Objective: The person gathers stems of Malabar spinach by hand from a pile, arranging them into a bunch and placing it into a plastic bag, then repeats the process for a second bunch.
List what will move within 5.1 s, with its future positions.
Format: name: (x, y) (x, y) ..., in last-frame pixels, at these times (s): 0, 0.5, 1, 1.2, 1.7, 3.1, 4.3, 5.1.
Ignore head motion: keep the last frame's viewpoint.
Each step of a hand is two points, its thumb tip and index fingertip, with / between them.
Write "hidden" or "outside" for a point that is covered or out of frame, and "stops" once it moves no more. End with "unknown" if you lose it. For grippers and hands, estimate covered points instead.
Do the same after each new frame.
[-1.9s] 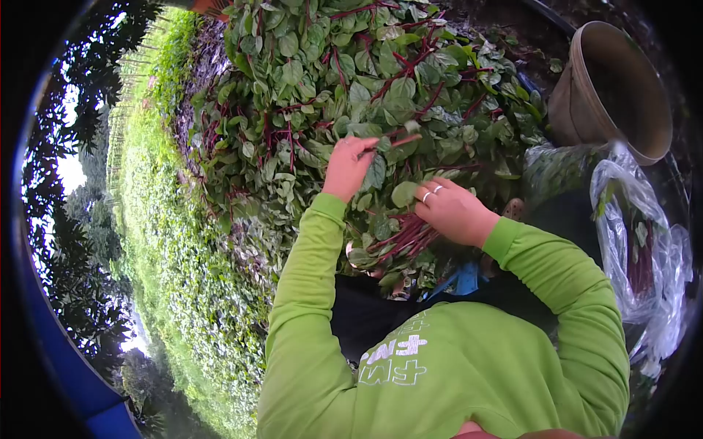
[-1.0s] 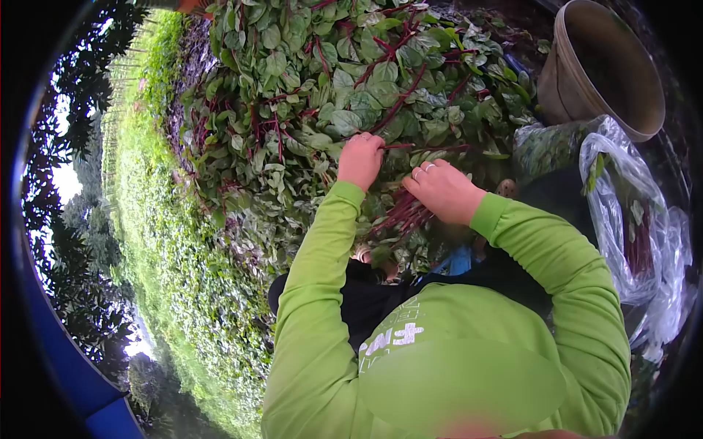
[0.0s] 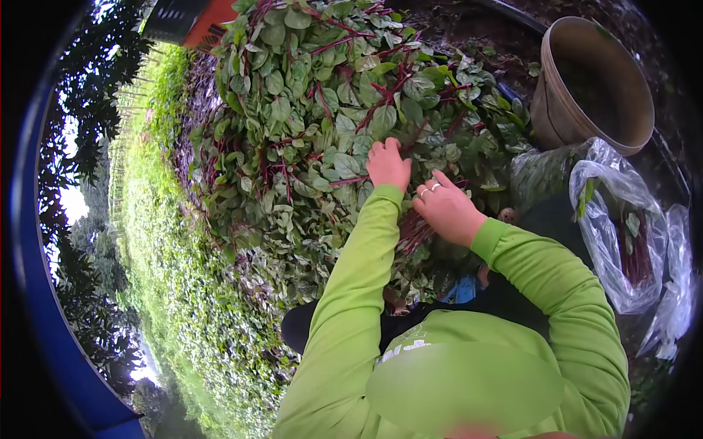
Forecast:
bunch of Malabar spinach: (417, 228) (408, 233) (411, 237) (408, 240) (408, 238) (410, 234) (415, 234) (412, 243)
left hand: (404, 158)/(396, 150) (376, 196)/(382, 187) (348, 107)/(342, 98) (337, 142)/(333, 136) (381, 122)/(381, 115) (409, 187)/(405, 177) (400, 102)/(398, 91) (398, 198)/(408, 202)

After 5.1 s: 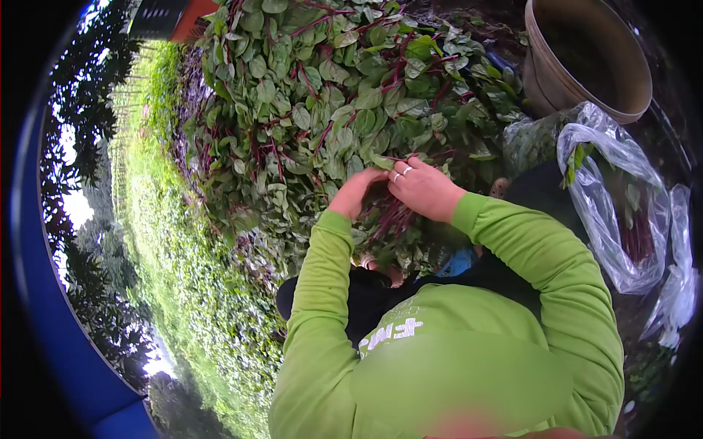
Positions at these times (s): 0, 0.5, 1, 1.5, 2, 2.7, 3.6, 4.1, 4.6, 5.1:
bunch of Malabar spinach: (398, 214) (398, 215) (398, 222) (396, 220) (397, 225) (401, 222) (573, 17) (614, 151) (578, 202) (580, 232)
clear plastic bag: (599, 189) (599, 189) (599, 189) (599, 189) (599, 189) (599, 189) (599, 189) (583, 212) (574, 236) (578, 225)
left hand: (383, 169)/(394, 173) (396, 156)/(402, 155) (387, 166)/(386, 154) (297, 210)/(286, 192) (377, 196)/(381, 193) (399, 222)/(367, 182) (514, 194)/(479, 146) (567, 104)/(577, 115) (549, 142)/(567, 139) (549, 165)/(563, 144)
right hand: (404, 194)/(402, 188) (404, 198)/(400, 192) (404, 200)/(401, 196) (404, 203)/(400, 199) (403, 207)/(399, 201) (415, 200)/(403, 191) unknown

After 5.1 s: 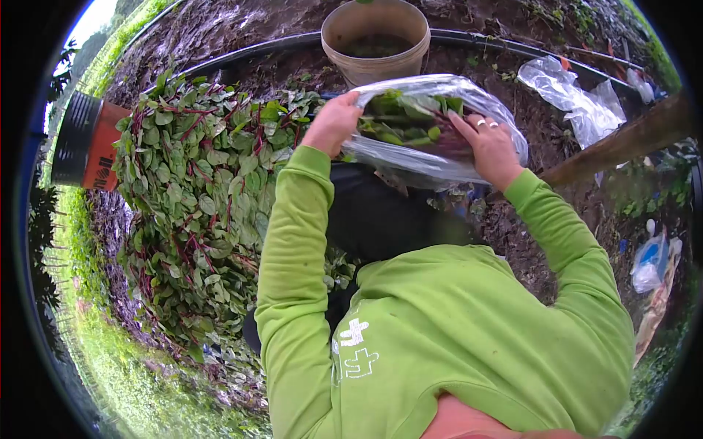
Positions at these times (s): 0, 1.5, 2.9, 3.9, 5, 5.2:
bunch of Malabar spinach: hidden (303, 169) (274, 166) (297, 206) (280, 178) (294, 193)
clear plastic bag: (428, 134) (436, 103) stops
left hand: (357, 104)/(363, 90) (260, 154)/(255, 150) (254, 165)/(251, 162) (246, 163)/(239, 159) (281, 153)/(285, 156) (296, 175)/(300, 173)
right hand: (473, 142)/(450, 120) (316, 155)/(315, 156) (283, 151)/(278, 151) (305, 189)/(307, 188) (291, 157)/(291, 156) (300, 175)/(299, 173)

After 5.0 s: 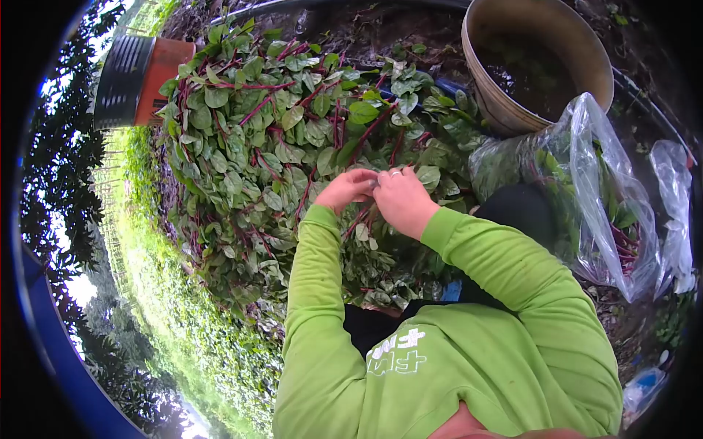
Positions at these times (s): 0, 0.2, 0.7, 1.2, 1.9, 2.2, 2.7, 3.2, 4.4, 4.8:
bunch of Malabar spinach: (366, 217) (379, 238) (398, 260) (408, 263) (393, 249) (387, 244) (385, 254) (379, 261) (376, 269) (375, 278)
left hand: (374, 179)/(378, 178) (386, 213)/(391, 205) (400, 234)/(402, 227) (395, 248)/(396, 236) (374, 142)/(374, 136) (367, 235)/(373, 223) (349, 162)/(341, 154) (365, 253)/(373, 243) (336, 192)/(340, 182) (351, 246)/(358, 238)
right hand: (386, 201)/(386, 195) (391, 223)/(391, 216) (410, 261)/(408, 255) (419, 264)/(416, 259) (400, 241)/(400, 235) (397, 231)/(397, 222) (399, 242)/(397, 239) (392, 249)/(388, 245) (392, 252)/(390, 248) (385, 262)/(380, 260)

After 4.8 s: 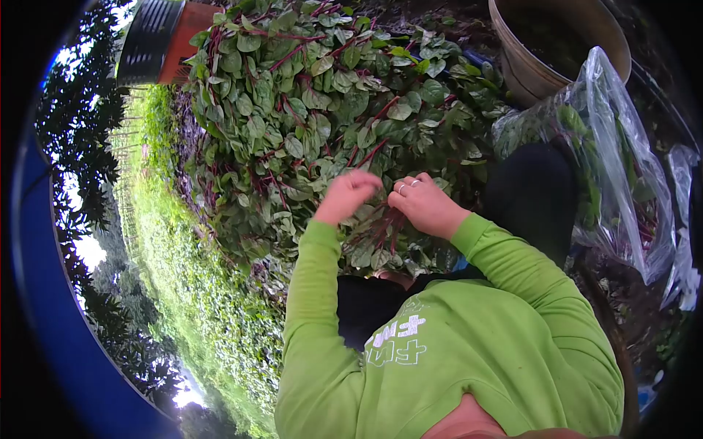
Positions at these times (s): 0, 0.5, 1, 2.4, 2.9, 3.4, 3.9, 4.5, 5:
bunch of Malabar spinach: (391, 223) (393, 219) (398, 232) (392, 238) (399, 243) (397, 241) (398, 234) (400, 229) (403, 222)
left hand: (369, 189)/(378, 182) (373, 146)/(376, 133) (365, 167)/(366, 155) (376, 183)/(376, 175) (354, 170)/(352, 159) (357, 168)/(354, 165) (383, 187)/(392, 177) (388, 186)/(388, 173) (405, 222)/(391, 215)
right hand: (403, 207)/(399, 204) (403, 197)/(404, 192) (403, 215)/(400, 211) (396, 217)/(397, 213) (402, 226)/(398, 223) (403, 225)/(400, 222) (404, 220)/(400, 216) (403, 211)/(393, 201) (414, 220)/(405, 209)

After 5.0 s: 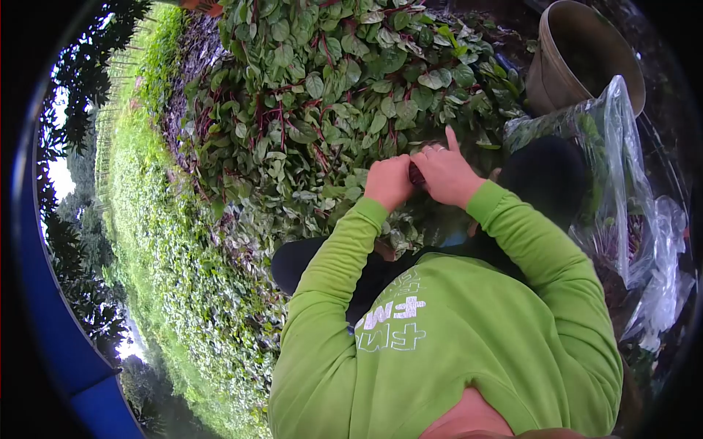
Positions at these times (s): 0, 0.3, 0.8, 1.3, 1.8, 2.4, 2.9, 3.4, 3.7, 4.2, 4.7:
bunch of Malabar spinach: (416, 178) (423, 168) (415, 172) (410, 171) (419, 189) (410, 186) (403, 189) (425, 193) (414, 190) (418, 198) (411, 202)
left hand: (416, 179)/(405, 169) (429, 183)/(423, 167) (432, 82)/(422, 75) (391, 144)/(397, 139) (430, 97)/(423, 86) (346, 100)/(351, 90) (380, 133)/(383, 131) (418, 129)/(421, 120) (407, 162)/(418, 155) (446, 96)/(446, 91) (351, 157)/(359, 144)
right hand: (429, 178)/(423, 164) (429, 161)/(425, 155) (424, 158)/(425, 161) (424, 158)/(424, 155) (427, 173)/(428, 174) (420, 168)/(413, 161) (414, 171)/(413, 169) (438, 178)/(436, 173) (430, 179)/(428, 175) (424, 182)/(426, 182) (415, 174)/(415, 171)

